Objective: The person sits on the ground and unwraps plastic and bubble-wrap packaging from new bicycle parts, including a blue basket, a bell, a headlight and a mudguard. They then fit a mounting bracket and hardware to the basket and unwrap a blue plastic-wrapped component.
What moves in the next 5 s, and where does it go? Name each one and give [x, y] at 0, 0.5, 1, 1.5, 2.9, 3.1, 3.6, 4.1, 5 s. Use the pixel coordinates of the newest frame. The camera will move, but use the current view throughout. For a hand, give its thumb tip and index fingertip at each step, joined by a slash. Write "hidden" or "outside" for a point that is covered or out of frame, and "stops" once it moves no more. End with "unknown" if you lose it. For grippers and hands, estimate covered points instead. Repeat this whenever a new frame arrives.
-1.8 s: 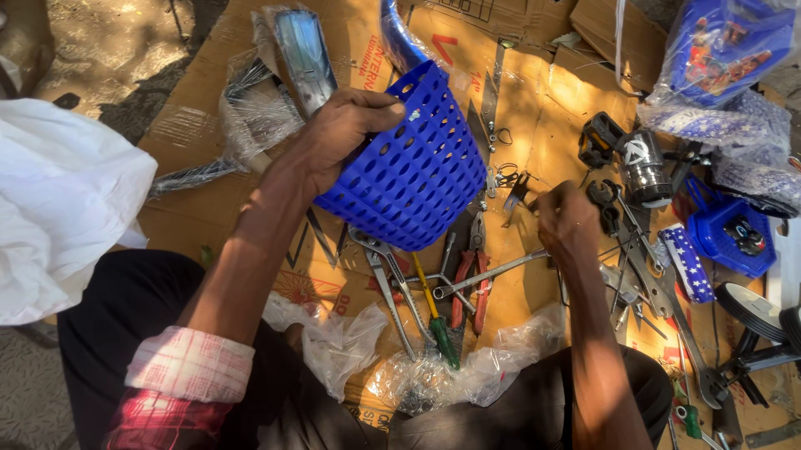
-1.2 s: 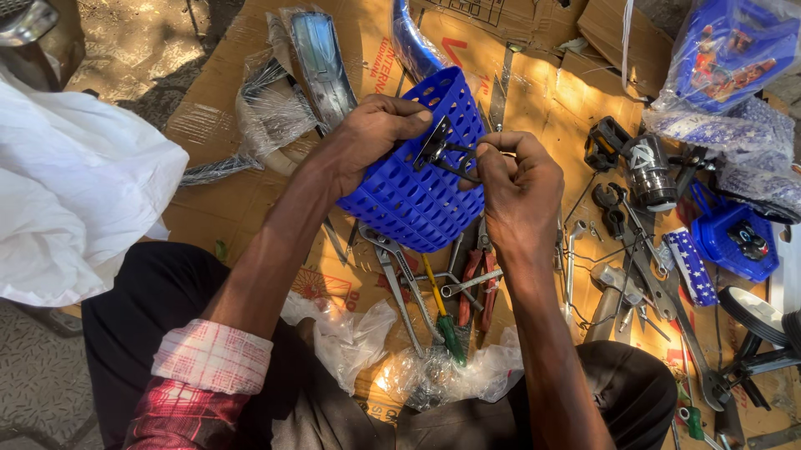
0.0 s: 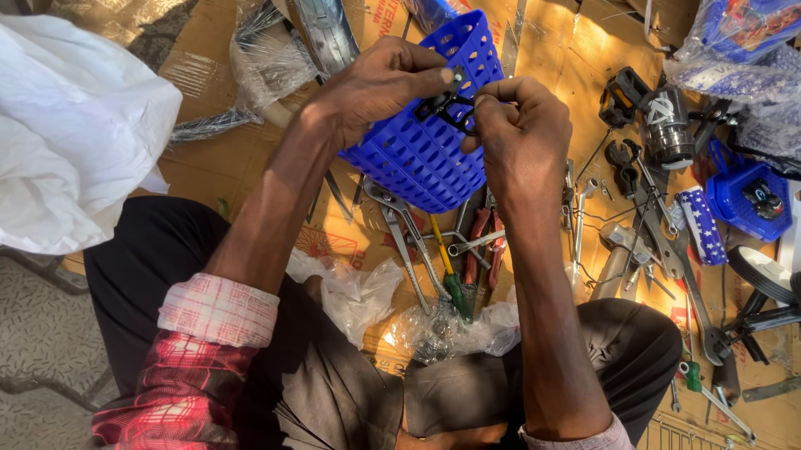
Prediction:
blue perforated plastic basket: [428, 125] [433, 116] [452, 100] [439, 90] [441, 89] [436, 88] [436, 88] [437, 87] [461, 85]
black basket mounting bracket: [451, 106] [464, 101] [487, 122] [478, 118] [474, 115] [473, 114] [479, 115] [474, 103] [447, 78]
small silver nut: hidden hidden [556, 138] [488, 91] [486, 92] [484, 91] [488, 92] [485, 94] [447, 53]
left hand: [454, 73]/[461, 87] [433, 99]/[461, 85] [455, 113]/[478, 91] [465, 112]/[481, 78] [466, 111]/[483, 89] [466, 110]/[484, 91] [466, 111]/[483, 94] [468, 112]/[480, 91] [442, 75]/[435, 68]
right hand: [482, 97]/[476, 101] [550, 94]/[532, 97] [571, 138]/[564, 133] [494, 97]/[498, 83] [486, 95]/[494, 92] [484, 97]/[493, 89] [497, 92]/[499, 103] [479, 105]/[495, 97] [524, 149]/[523, 144]

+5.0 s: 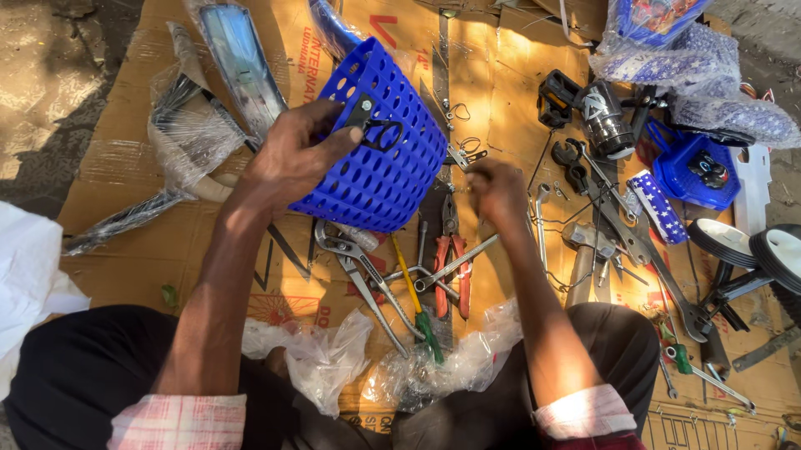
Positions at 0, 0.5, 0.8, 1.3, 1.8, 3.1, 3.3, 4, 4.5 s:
blue perforated plastic basket: [378, 144] [388, 142] [370, 153] [370, 153] [370, 153] [343, 163] [348, 162] [350, 162] [370, 157]
black basket mounting bracket: [373, 127] [404, 142] [400, 143] [394, 145] [394, 145] [381, 140] [382, 140] [380, 145] [426, 179]
small silver nut: [365, 105] [392, 116] [390, 120] [390, 120] [390, 120] [383, 117] [384, 118] [380, 123] [432, 155]
small silver bolt with nut: hidden hidden [481, 178] [469, 214] [451, 216] hidden hidden hidden hidden
left hand: [361, 132]/[358, 121] [393, 146]/[371, 97] [421, 175]/[430, 152] [466, 227]/[457, 224] [447, 223]/[444, 228] [352, 145]/[364, 153] [341, 129]/[358, 147] [352, 148]/[354, 157] [373, 171]/[376, 162]
right hand: [471, 173]/[470, 168] [488, 172]/[483, 167] [495, 186]/[489, 174] [482, 213]/[474, 213] [455, 223]/[446, 205] [401, 144]/[404, 138] [403, 144]/[406, 138] [403, 152]/[405, 148] [446, 189]/[446, 177]

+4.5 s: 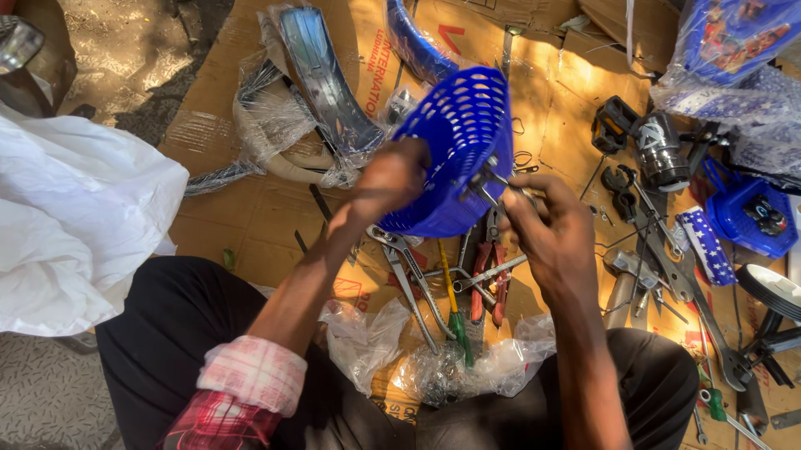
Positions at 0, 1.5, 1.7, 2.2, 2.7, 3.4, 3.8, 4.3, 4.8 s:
blue perforated plastic basket: [448, 153] [443, 149] [444, 150] [439, 151] [431, 150] [464, 155] stops
black basket mounting bracket: [486, 183] [455, 151] [455, 151] [455, 151] [445, 145] [457, 158] [463, 161] stops
small silver nut: [493, 161] [463, 130] [462, 130] [460, 130] [449, 123] [432, 153] [436, 158] stops
left hand: [432, 169]/[435, 162] [429, 149]/[428, 155] [430, 151]/[427, 156] [433, 146]/[428, 154] [437, 149]/[435, 136] [448, 174]/[443, 160] [452, 177]/[452, 159] [455, 184]/[457, 169] [453, 177]/[454, 163]
right hand: [508, 194]/[507, 183] [483, 160]/[483, 155] [482, 159]/[483, 153] [482, 159]/[482, 157] [473, 152]/[474, 143] [495, 178]/[491, 167] [476, 196]/[479, 180] [465, 197]/[473, 193] [461, 205]/[476, 189]

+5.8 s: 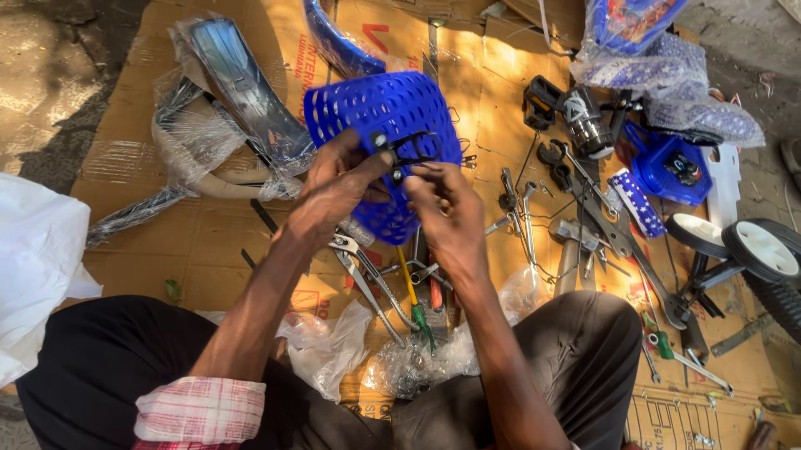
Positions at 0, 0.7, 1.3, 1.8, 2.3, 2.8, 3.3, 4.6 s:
blue perforated plastic basket: [382, 144] [389, 183] [382, 155] [398, 161] [405, 151] [396, 170] [390, 174] [384, 160]
black basket mounting bracket: [403, 151] [395, 178] [401, 191] [416, 157] [413, 156] [435, 187] [445, 194] [441, 187]
small silver nut: [379, 140] [394, 158] [397, 146] [399, 136] [406, 131] [429, 157] [433, 162] hidden
small silver bolt with nut: [397, 175] [380, 193] hidden hidden hidden hidden hidden hidden
silver ring spanner: [588, 179] [588, 179] [588, 179] [588, 179] [592, 173] [616, 186] [468, 158] [456, 168]
left hand: [384, 157]/[387, 148] [384, 128]/[395, 157] [399, 142]/[394, 166] [414, 154]/[414, 145] [403, 153]/[407, 145] [417, 167]/[419, 160] [419, 183]/[410, 184] [417, 170]/[418, 161]
right hand: [410, 184]/[413, 173] [417, 185]/[419, 174] [410, 194]/[415, 169] [595, 164]/[599, 164] [593, 188]/[601, 190] [615, 199]/[602, 185] [484, 161]/[480, 153] [448, 163]/[447, 165]

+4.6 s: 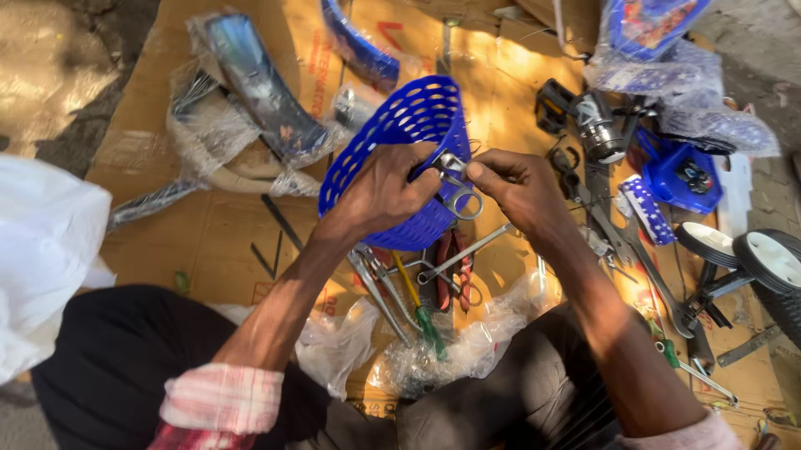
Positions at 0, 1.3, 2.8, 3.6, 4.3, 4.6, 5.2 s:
blue perforated plastic basket: [400, 162] [404, 175] [408, 161] [397, 115] [413, 137] stops
black basket mounting bracket: [457, 191] [458, 197] [423, 170] [406, 140] [401, 181] [402, 180] [394, 182]
small silver nut: hidden [446, 168] [403, 151] [380, 134] [385, 168] stops
small silver bolt with nut: hidden hidden hidden [407, 163] [405, 195] stops
silver ring spanner: [482, 176] [512, 107] [444, 201] [435, 210] [397, 253] [425, 236] [457, 207]
left hand: [433, 174]/[435, 164] [430, 181]/[435, 166] [407, 170]/[408, 163] [403, 153]/[397, 143] [395, 168]/[389, 156] [400, 174]/[402, 168] [393, 167]/[394, 167]
right hand: [464, 168]/[462, 170] [478, 140]/[468, 145] [437, 197]/[441, 195] [432, 205]/[423, 200] [403, 223]/[388, 229] [422, 238]/[419, 242] [426, 194]/[431, 198]

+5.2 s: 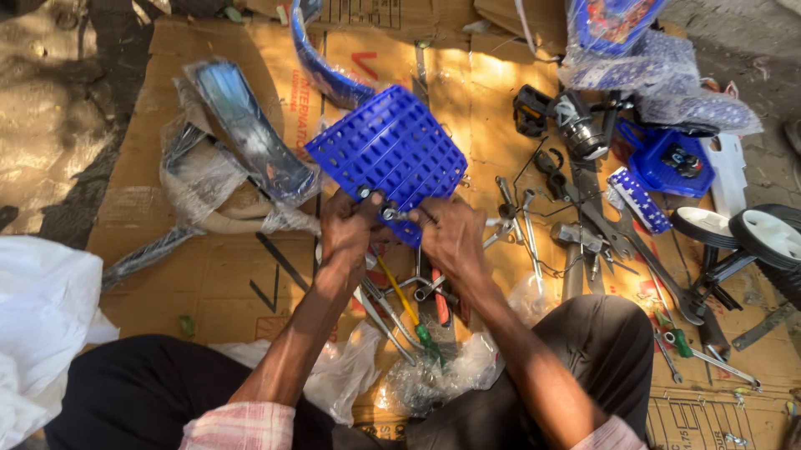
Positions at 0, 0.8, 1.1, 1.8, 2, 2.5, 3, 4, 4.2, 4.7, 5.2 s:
blue perforated plastic basket: [390, 156] [377, 137] [417, 134] outside outside hidden hidden hidden hidden hidden hidden
black basket mounting bracket: [379, 204] [379, 178] [420, 201] outside hidden hidden hidden hidden hidden hidden hidden
small silver nut: [364, 193] [358, 168] hidden hidden hidden hidden hidden hidden hidden hidden hidden
small silver bolt with nut: [389, 214] [384, 191] hidden hidden hidden hidden hidden hidden hidden hidden hidden
silver ring spanner: [444, 220] [452, 244] [455, 237] [460, 221] stops
small plastic-wrapped blue component: [362, 147] [362, 147] [362, 147] [362, 147] [362, 147] [362, 147] [345, 134] [336, 176] [361, 153] [355, 182] [348, 184]
small metal clamp: [456, 175] [456, 175] [456, 175] [456, 175] [456, 175] [456, 175] [456, 175] [456, 175] [456, 175] [463, 160] [471, 144]
left hand: [376, 190]/[377, 189] [383, 180]/[384, 172] [412, 200]/[415, 175] [384, 184]/[389, 162] [375, 192]/[380, 162] [278, 166]/[271, 158] [265, 153]/[253, 143] [288, 117]/[285, 110] [342, 122]/[314, 108] [347, 142]/[348, 160] [354, 151]/[343, 148]
right hand: [411, 212]/[417, 214] [424, 230]/[436, 210] [435, 217]/[439, 207] outside outside [687, 303]/[681, 305] [363, 172]/[385, 135] [337, 160]/[353, 138] [358, 157]/[367, 158] [432, 158]/[437, 147] [450, 140]/[450, 137]

